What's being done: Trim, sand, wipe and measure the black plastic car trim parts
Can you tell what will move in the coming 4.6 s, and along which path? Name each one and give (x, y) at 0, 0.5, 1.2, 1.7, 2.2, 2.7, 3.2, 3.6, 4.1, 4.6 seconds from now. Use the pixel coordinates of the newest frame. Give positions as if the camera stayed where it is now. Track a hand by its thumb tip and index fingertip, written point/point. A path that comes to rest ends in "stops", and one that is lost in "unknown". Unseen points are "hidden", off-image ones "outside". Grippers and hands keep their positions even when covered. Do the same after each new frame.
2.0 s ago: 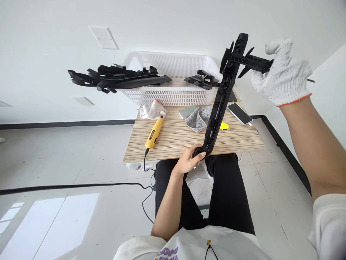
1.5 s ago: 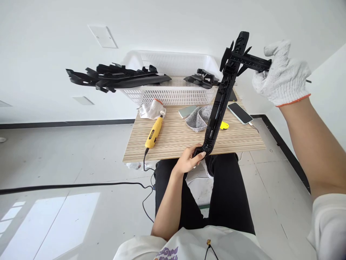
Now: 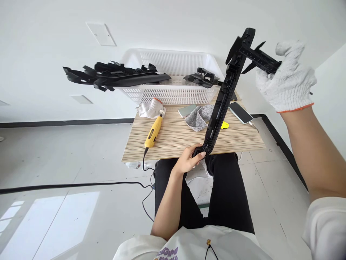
long black plastic trim part: (225, 95) (223, 95) (222, 96) (222, 95) (222, 94) (222, 94) (222, 95) (220, 95) (218, 94) (217, 94)
black caliper: (261, 59) (248, 94) (233, 117) (233, 118) (233, 117) (233, 117) (232, 117) (231, 118) (230, 119) (228, 117)
right hand: (262, 70)/(291, 44) (250, 100)/(260, 79) (239, 120)/(245, 105) (238, 120)/(245, 105) (238, 120)/(244, 106) (237, 121)/(244, 107) (238, 122)/(242, 109) (238, 123)/(240, 110) (237, 121)/(241, 111) (237, 120)/(241, 113)

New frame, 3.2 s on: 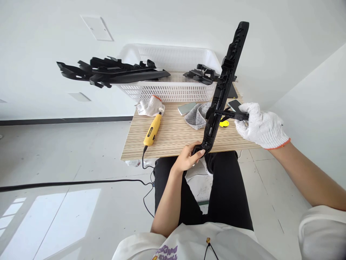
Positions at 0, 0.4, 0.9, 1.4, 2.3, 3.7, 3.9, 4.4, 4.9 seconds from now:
right hand: (238, 120)/(243, 107) (238, 120)/(241, 108) (237, 119)/(241, 108) (237, 118)/(241, 111) (237, 117)/(242, 107) (243, 115)/(245, 107) (243, 114)/(247, 107) (237, 115)/(247, 104) (245, 115)/(247, 104)

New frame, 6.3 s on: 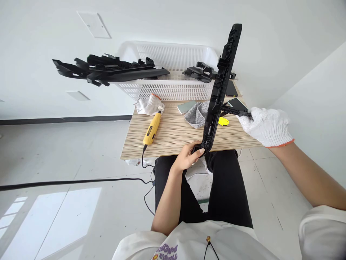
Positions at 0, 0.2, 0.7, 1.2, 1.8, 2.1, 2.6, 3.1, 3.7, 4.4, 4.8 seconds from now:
black caliper: (234, 111) (234, 111) (235, 111) (240, 113) (228, 130) (228, 130) (227, 129) stops
right hand: (244, 115)/(252, 121) (242, 115)/(253, 120) (244, 114)/(252, 119) (240, 119)/(249, 120) (229, 134)/(241, 126) (234, 131)/(238, 117) (234, 131)/(239, 118) (230, 133)/(239, 119) (233, 133)/(235, 119) stops

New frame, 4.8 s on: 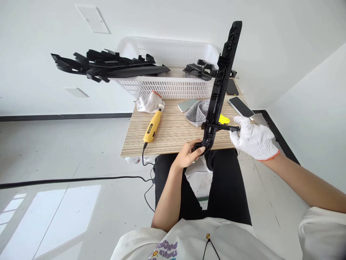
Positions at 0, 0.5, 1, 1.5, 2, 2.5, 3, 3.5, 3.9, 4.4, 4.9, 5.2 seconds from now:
black caliper: (225, 127) (227, 127) (223, 137) (223, 137) (223, 137) (223, 136) (223, 137) (222, 138) (222, 141) (220, 140) (215, 140) (213, 141)
left hand: (205, 147)/(205, 147) (205, 147)/(205, 147) (207, 148)/(205, 148) (206, 149)/(205, 146) (206, 148)/(205, 146) (206, 148)/(205, 145) (207, 148)/(206, 146) (207, 149)/(206, 146) (207, 147)/(201, 150) (208, 144)/(198, 151) (208, 144)/(201, 150) (208, 144)/(200, 149)
right hand: (233, 131)/(236, 117) (233, 132)/(237, 118) (228, 141)/(233, 126) (233, 141)/(233, 126) (233, 141)/(234, 127) (233, 140)/(233, 127) (232, 140)/(234, 130) (227, 141)/(233, 130) (227, 145)/(232, 133) (228, 146)/(228, 130) (226, 144)/(220, 131) (228, 145)/(217, 132)

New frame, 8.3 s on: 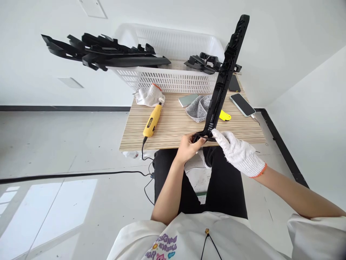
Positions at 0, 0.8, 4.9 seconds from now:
long black plastic trim part: (222, 84) (222, 84) (233, 117)
black caliper: (213, 139) (215, 140) (222, 120)
left hand: (206, 136)/(198, 143) (206, 137)/(197, 143) (213, 135)/(215, 127)
right hand: (226, 143)/(214, 130) (228, 146)/(220, 128) (221, 128)/(216, 124)

